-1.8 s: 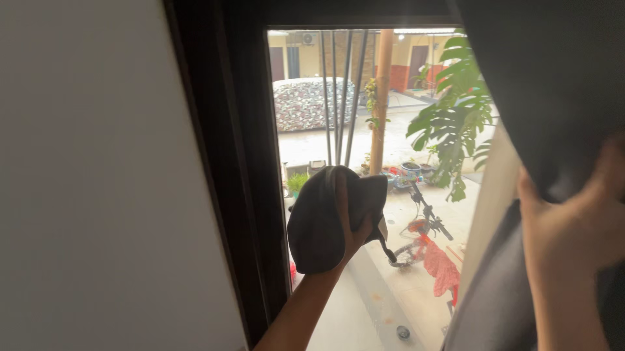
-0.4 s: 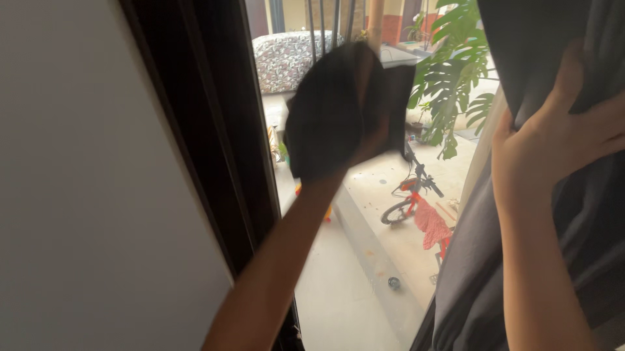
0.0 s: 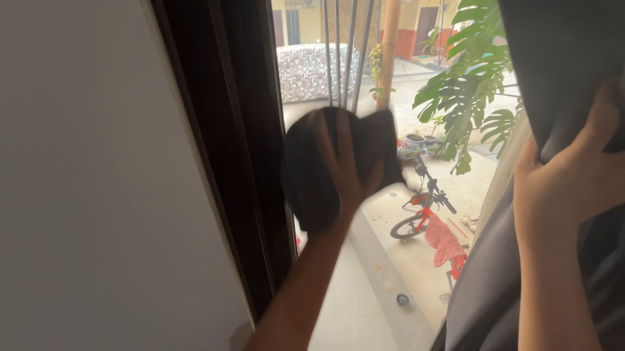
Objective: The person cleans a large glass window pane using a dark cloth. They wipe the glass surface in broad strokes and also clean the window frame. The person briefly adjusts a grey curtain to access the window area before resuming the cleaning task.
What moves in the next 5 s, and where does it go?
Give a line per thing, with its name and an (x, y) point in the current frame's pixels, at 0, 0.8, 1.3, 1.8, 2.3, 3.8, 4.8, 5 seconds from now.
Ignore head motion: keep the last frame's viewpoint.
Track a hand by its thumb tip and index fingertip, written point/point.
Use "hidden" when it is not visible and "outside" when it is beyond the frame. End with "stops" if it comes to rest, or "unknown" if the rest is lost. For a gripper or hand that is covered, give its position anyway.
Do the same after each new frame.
dark grey cleaning cloth: (332, 164) (333, 217) (324, 93) (389, 238) (382, 226) outside outside outside
grey curtain: (561, 156) (549, 165) (557, 161) (544, 199) (507, 266) outside outside outside
left hand: (378, 162)/(340, 116) (374, 207)/(329, 171) (384, 94)/(334, 41) (417, 248)/(421, 213) (416, 224)/(410, 209) outside outside outside/(611, 273)
right hand: (546, 153)/(604, 111) (541, 168)/(597, 130) (532, 174)/(579, 134) (515, 192)/(587, 147) (527, 201)/(584, 165) outside outside outside

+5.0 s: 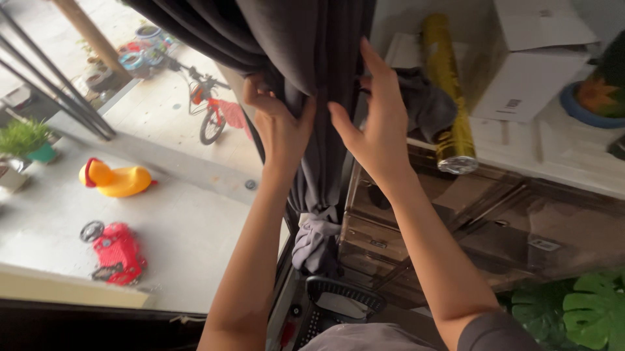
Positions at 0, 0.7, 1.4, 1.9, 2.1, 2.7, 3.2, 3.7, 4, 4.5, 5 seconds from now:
grey curtain: (308, 68) (295, 86) (299, 36) (305, 34) (314, 49) (329, 101) (340, 115) (343, 108) (318, 91) (261, 91) (273, 104)
left hand: (312, 94)/(254, 75) (279, 103)/(259, 77) (295, 67)/(245, 48) (310, 52)/(252, 30) (291, 60)/(257, 36) (282, 99)/(280, 76) (273, 102)/(275, 87) (274, 108)/(280, 84) (278, 119)/(277, 95) (287, 142)/(279, 125) (285, 151)/(265, 133)
right hand: (330, 108)/(363, 49) (280, 179)/(331, 137) (281, 72)/(317, 69) (297, 66)/(281, 56) (277, 89)/(305, 74) (294, 209)/(333, 205) (311, 203)/(326, 206) (309, 205)/(318, 205) (299, 197)/(306, 188) (233, 133)/(277, 100) (264, 167)/(290, 145)

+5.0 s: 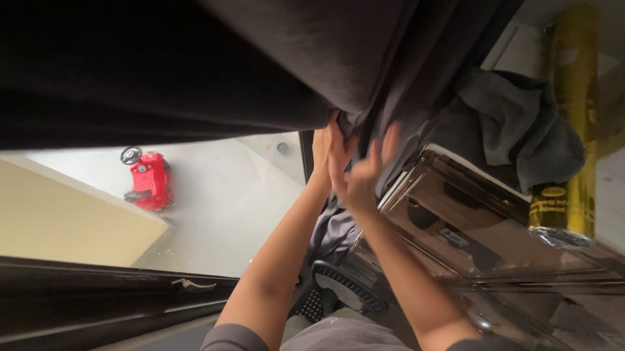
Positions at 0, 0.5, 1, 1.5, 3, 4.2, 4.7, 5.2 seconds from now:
grey curtain: (356, 73) (377, 83) (372, 126) (371, 126) outside outside outside hidden
grey fabric curtain tieback: hidden hidden (364, 190) (366, 194) outside outside outside outside
left hand: (354, 135)/(337, 108) (355, 125)/(351, 103) (347, 131)/(348, 109) (340, 134)/(340, 113) outside unknown
right hand: (332, 157)/(377, 139) (337, 206)/(338, 199) (346, 200)/(348, 197) (359, 206)/(360, 204) (399, 86)/(398, 40) unknown

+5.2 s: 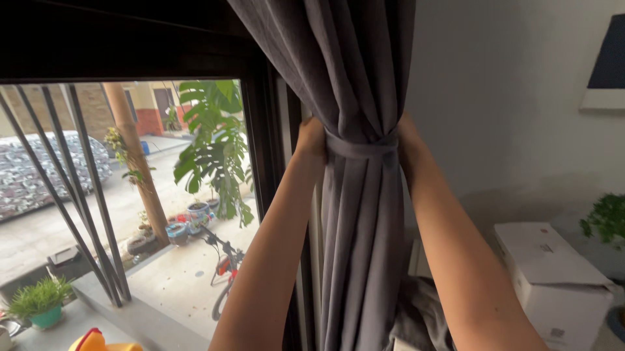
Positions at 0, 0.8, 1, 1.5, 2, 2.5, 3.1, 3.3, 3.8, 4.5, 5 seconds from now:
grey curtain: (361, 122) (366, 119) (368, 120) (379, 126) (392, 123) (392, 124) (390, 132) (391, 137) (387, 136) (390, 145) (388, 146)
grey fabric curtain tieback: (361, 148) (366, 151) (368, 151) (381, 155) (391, 152) (390, 154) (390, 163) (391, 169) (387, 165) (390, 170) (389, 169)
left hand: (332, 107)/(335, 114) (354, 85)/(354, 83) (355, 81)/(354, 77) (358, 76)/(359, 71) (365, 79)/(362, 73) (371, 85)/(371, 79) (364, 105)/(364, 98) (366, 108)/(363, 101) (361, 104)/(355, 91) (357, 106)/(347, 110) (340, 106)/(332, 101)
right hand: (379, 94)/(364, 97) (417, 72)/(409, 65) (396, 78)/(393, 74) (411, 62)/(410, 50) (404, 60)/(390, 47) (412, 77)/(394, 78) (406, 95)/(398, 90) (409, 105)/(398, 105) (410, 96)/(396, 101) (392, 99)/(388, 80) (390, 102)/(383, 90)

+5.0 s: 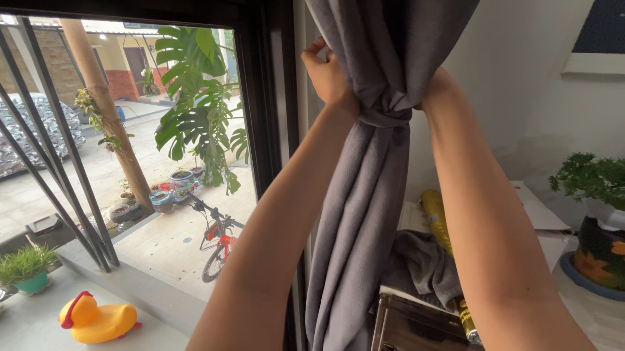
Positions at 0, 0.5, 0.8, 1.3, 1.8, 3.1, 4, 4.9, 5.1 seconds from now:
dark grey cleaning cloth: (420, 265) (420, 265) (420, 265) (420, 265) (420, 265) (420, 265) (420, 265) (437, 269) (409, 308)
grey curtain: (383, 93) (366, 87) (362, 87) (358, 77) (367, 61) (374, 75) (276, 349) stops
grey fabric curtain tieback: (384, 118) (366, 109) (363, 112) (359, 113) (365, 97) (373, 108) (386, 103) hidden hidden
left hand: (334, 48)/(325, 42) (343, 42)/(350, 32) (350, 41)/(356, 33) (342, 43)/(347, 39) (337, 18)/(338, 15) (328, 40)/(336, 52) (327, 87)/(300, 70) (408, 328)/(404, 305) (337, 316)/(343, 291)
right hand: (387, 44)/(379, 32) (385, 30)/(371, 24) (378, 30)/(365, 24) (375, 30)/(363, 28) (388, 9)/(373, 17) (404, 31)/(395, 40) (503, 80)/(514, 69) (449, 283)/(449, 268) (396, 344)/(394, 332)

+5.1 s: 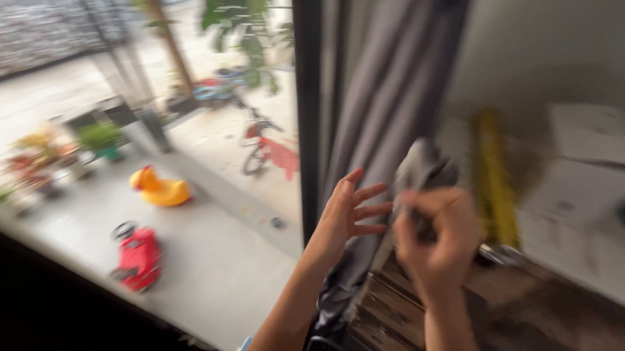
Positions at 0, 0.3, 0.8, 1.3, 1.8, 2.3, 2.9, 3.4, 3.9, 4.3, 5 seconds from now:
dark grey cleaning cloth: (426, 180) (266, 213) (190, 253) (209, 292) (231, 296) (186, 99) (144, 23) outside outside outside outside
left hand: (352, 188)/(362, 173) (244, 201)/(238, 176) (157, 265)/(132, 229) (195, 276)/(171, 258) (157, 265)/(132, 252) (54, 207)/outside (49, 213)/outside (36, 218)/outside (44, 212)/outside (36, 214)/outside (59, 211)/outside
right hand: (405, 211)/(406, 198) (267, 260)/(257, 241) (193, 252)/(203, 243) (181, 243)/(187, 253) (235, 295)/(222, 290) (119, 156)/(128, 138) (46, 42)/outside outside outside outside outside

